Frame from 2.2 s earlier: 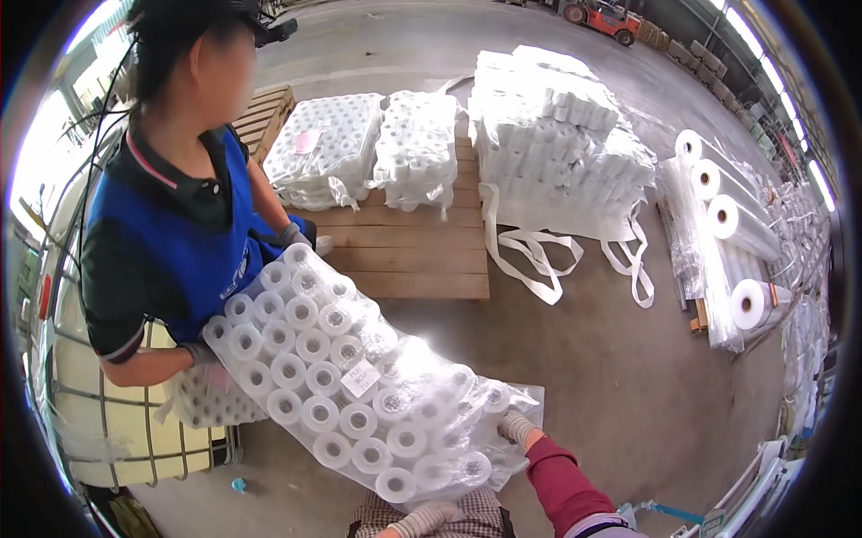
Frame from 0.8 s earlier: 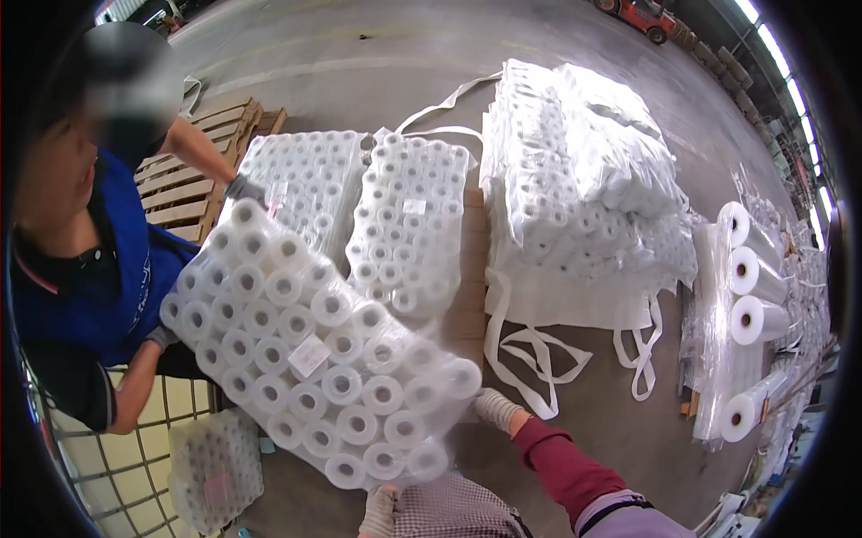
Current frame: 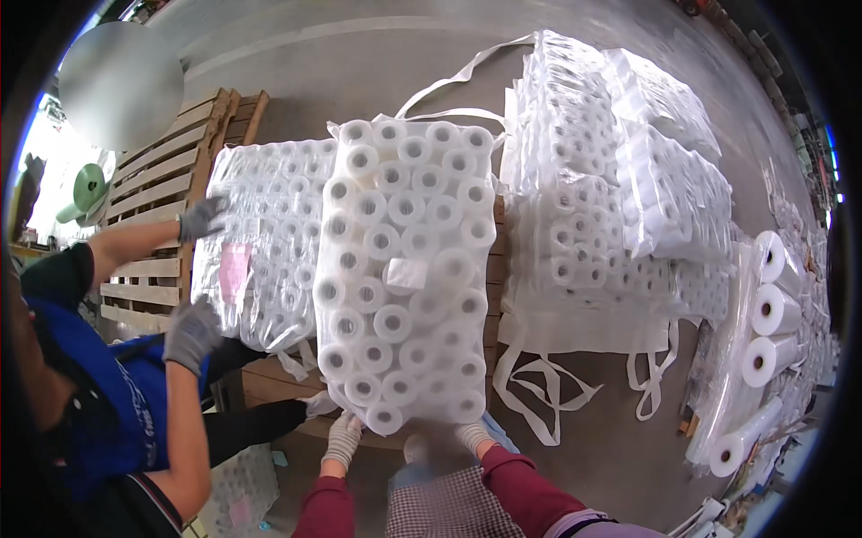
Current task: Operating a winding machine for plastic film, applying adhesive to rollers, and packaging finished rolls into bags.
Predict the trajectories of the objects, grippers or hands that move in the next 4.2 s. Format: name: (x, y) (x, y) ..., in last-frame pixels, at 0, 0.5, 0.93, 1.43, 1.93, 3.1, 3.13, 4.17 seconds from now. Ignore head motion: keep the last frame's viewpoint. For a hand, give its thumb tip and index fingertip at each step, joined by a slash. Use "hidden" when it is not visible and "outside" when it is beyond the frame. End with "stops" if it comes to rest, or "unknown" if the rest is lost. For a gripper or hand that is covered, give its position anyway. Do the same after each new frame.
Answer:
plastic bag of film rolls: (405, 272) (404, 262) (395, 209) (395, 183) (396, 200) (336, 424) stops
left hand: (362, 414)/(367, 413) (344, 405)/(351, 404) (324, 442)/(330, 435) (322, 398)/(333, 396) (326, 399)/(335, 394) (498, 534)/(502, 530) (511, 521)/(514, 517) outside
right hand: (454, 424)/(453, 417) (515, 253)/(509, 261) (488, 144)/(475, 157) (510, 142)/(501, 151) (533, 152)/(516, 161) (415, 191)/(413, 177) (409, 158)/(407, 149) outside

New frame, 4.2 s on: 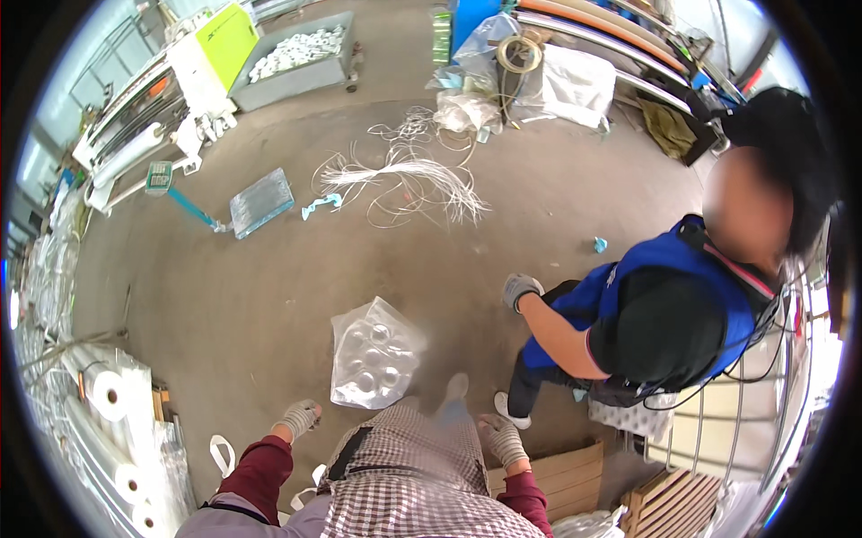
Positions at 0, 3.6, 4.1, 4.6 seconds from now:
left hand: (318, 406)/(319, 410) (346, 23)/(346, 27) outside (326, 11)/(326, 12)
right hand: (483, 426)/(481, 418) outside outside outside

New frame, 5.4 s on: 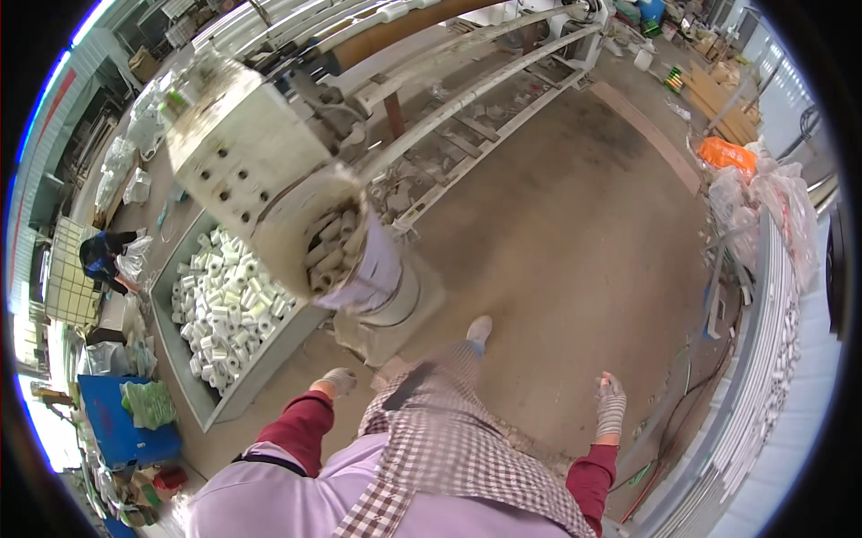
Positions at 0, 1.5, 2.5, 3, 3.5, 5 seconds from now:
left hand: (345, 391)/(350, 388) outside outside outside outside outside
right hand: (600, 385)/(598, 381) (630, 75)/(629, 77) outside outside (600, 13)/(599, 15) outside

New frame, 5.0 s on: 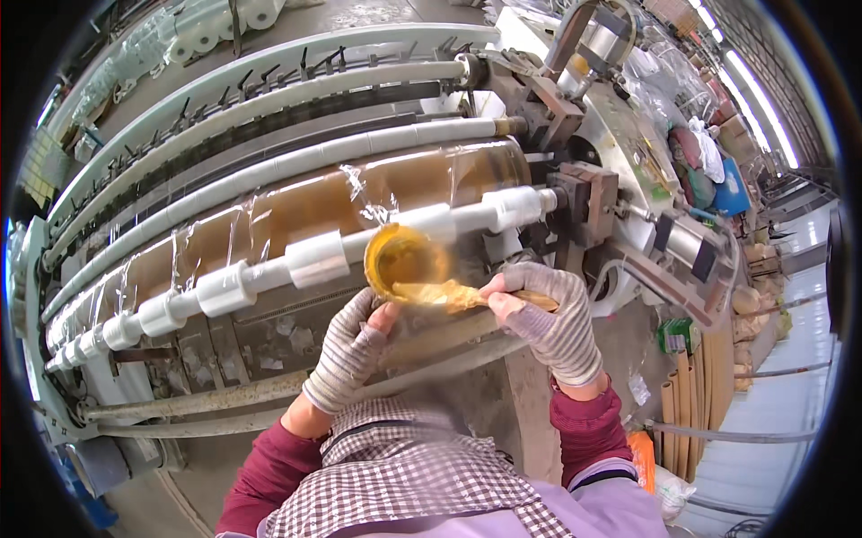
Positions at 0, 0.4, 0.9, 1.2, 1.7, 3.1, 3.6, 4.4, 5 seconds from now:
yellow glue cup: (405, 266) (341, 152) (166, 277) (117, 323) (95, 370) (54, 391) hidden hidden hidden
wooden glue spatula: (469, 296) (482, 127) (377, 150) (253, 182) (146, 226) (67, 294) (44, 306) hidden hidden
left hand: (393, 308)/(399, 293) (325, 208)/(332, 225) (165, 321)/(182, 332) (122, 358)/(140, 362) (106, 399)/(118, 406) (62, 410)/(71, 412) unknown
right hand: (505, 296)/(499, 296) (495, 130)/(491, 131) (380, 153)/(382, 149) (263, 180)/(267, 174) (155, 226)/(158, 221) (73, 291)/(73, 285) (47, 307)/(49, 303) unknown

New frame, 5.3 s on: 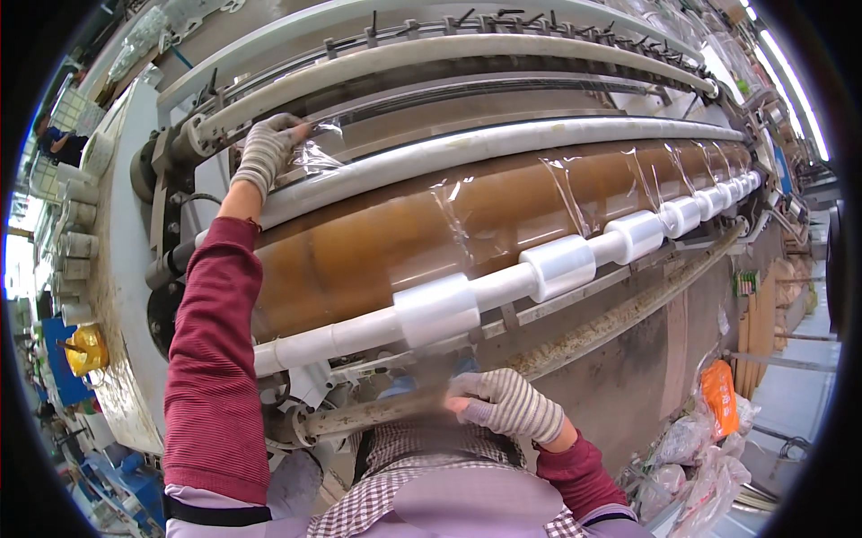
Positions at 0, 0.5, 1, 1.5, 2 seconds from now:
left hand: (307, 132)/(302, 127) (413, 102)/(415, 102) (468, 133)/(468, 107) (506, 73)/(502, 72) (627, 97)/(623, 98)
right hand: (456, 402)/(457, 404) (506, 314)/(507, 299) (468, 80)/(463, 72) (528, 141)/(525, 130) (722, 138)/(714, 128)

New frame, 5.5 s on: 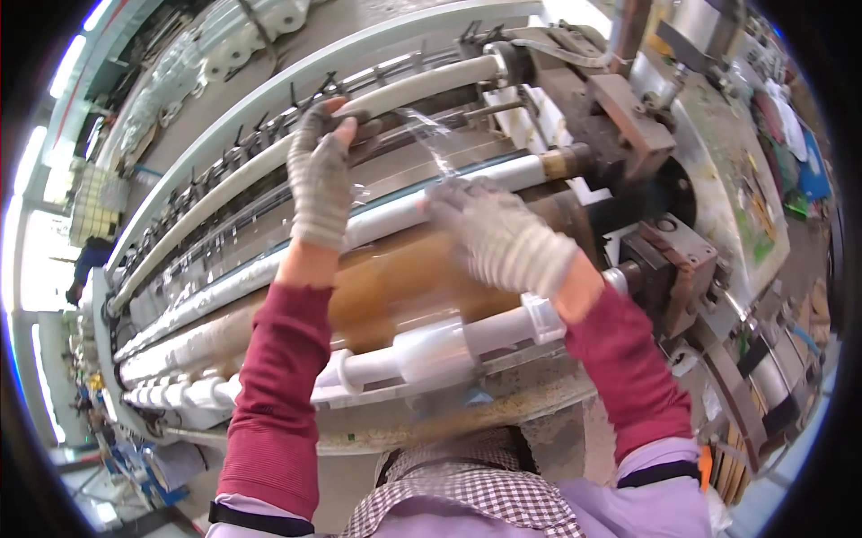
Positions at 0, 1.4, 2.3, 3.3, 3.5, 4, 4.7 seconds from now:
small dark-bladed knife: hidden hidden (92, 435) (95, 423) (97, 418) (103, 456) (203, 517)
left hand: (350, 129)/(350, 116) (264, 219)/(267, 214) (185, 479)/(186, 475) (124, 423)/(124, 424) (126, 430)/(125, 429) (140, 457)/(134, 453) (153, 474)/(144, 469)
right hand: (446, 250)/(430, 220) (287, 242)/(292, 213) (190, 262)/(217, 247) (108, 396)/(107, 389) (109, 392)/(107, 385) (121, 430)/(118, 426) (229, 518)/(233, 516)

